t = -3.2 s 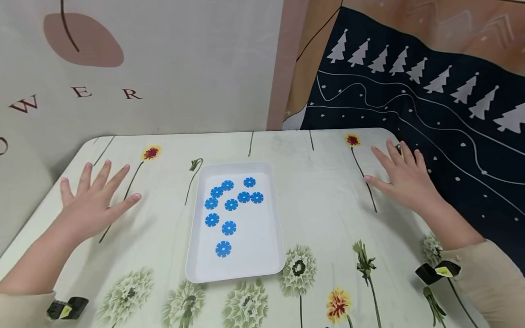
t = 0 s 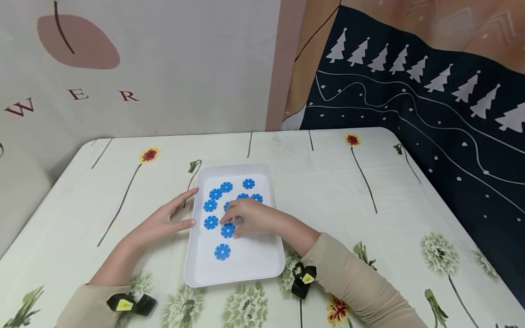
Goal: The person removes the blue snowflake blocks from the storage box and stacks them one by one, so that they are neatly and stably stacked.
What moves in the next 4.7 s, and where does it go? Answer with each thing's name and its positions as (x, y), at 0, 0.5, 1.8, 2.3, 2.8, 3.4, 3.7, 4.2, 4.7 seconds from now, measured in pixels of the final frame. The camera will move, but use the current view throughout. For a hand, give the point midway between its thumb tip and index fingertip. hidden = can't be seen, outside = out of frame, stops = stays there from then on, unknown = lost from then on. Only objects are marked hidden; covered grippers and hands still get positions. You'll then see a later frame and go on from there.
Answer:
blue snowflake block: (228, 231) (229, 232) (236, 223) (258, 210) (277, 193) (290, 187) (291, 190) (291, 193) (290, 194)
right hand: (218, 232) (219, 234) (228, 226) (250, 212) (269, 196) (282, 190) (284, 192) (283, 195) (283, 196)

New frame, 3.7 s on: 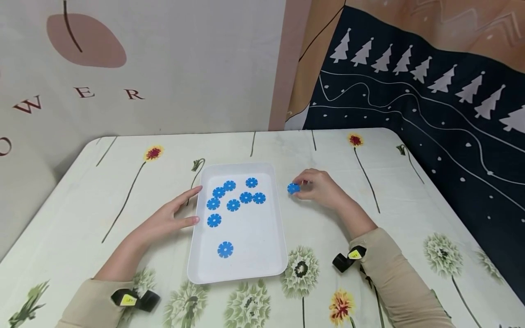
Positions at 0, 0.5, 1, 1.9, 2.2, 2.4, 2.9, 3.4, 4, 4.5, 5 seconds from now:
right hand: (287, 191) (286, 194) (286, 196) (274, 187) (259, 201) (248, 214) (227, 246) (217, 252) (217, 254) (219, 254) (219, 249)

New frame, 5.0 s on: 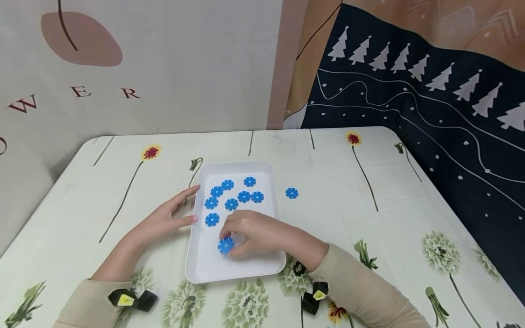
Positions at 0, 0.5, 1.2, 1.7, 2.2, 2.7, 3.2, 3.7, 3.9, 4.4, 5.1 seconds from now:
blue snowflake block: (226, 245) (240, 228) (270, 209) (285, 197) (293, 191) stops
right hand: (217, 248) (231, 231) (263, 212) (277, 200) (286, 192) stops

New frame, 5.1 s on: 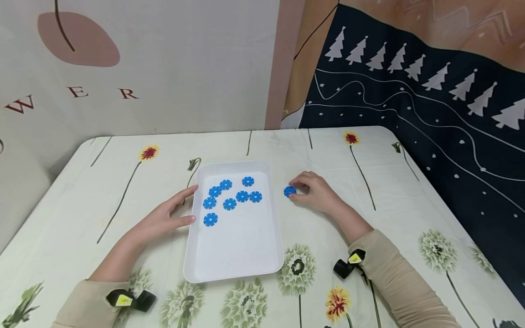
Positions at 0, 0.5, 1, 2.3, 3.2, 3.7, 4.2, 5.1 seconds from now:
blue snowflake block: (210, 220) (210, 220) (210, 220) (210, 220) (211, 222) (213, 222) (214, 217) (245, 205)
right hand: (283, 191) (277, 183) (242, 203) (203, 221) (202, 224) (205, 224) (206, 219) (237, 206)

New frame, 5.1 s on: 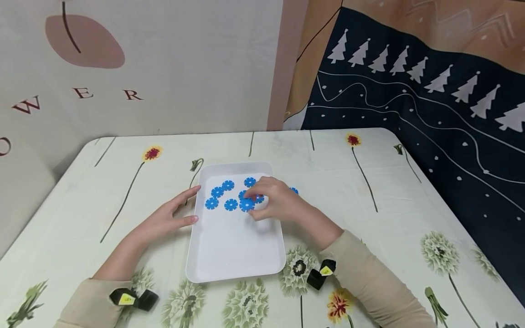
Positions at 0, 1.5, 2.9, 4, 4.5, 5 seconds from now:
blue snowflake block: (247, 205) (292, 189) stops
right hand: (240, 206) (286, 190) (285, 194) (285, 192) (282, 176) (250, 186)

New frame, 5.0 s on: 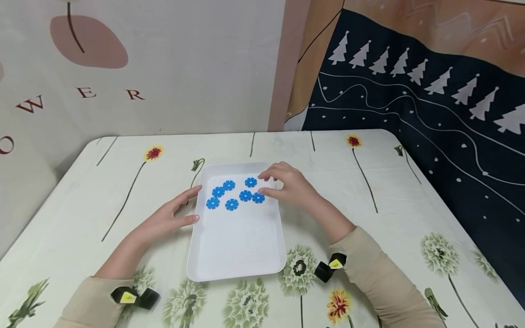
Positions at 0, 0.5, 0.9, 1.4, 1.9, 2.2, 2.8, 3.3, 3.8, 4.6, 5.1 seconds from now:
blue snowflake block: (232, 204) (232, 204) (232, 204) (232, 206) (233, 207) (233, 205) (241, 199) (258, 196) (277, 191) (293, 189) (294, 190)
right hand: (251, 186) (229, 200) (223, 205) (224, 207) (225, 208) (225, 206) (234, 201) (249, 197) (270, 193) (286, 192) (286, 193)

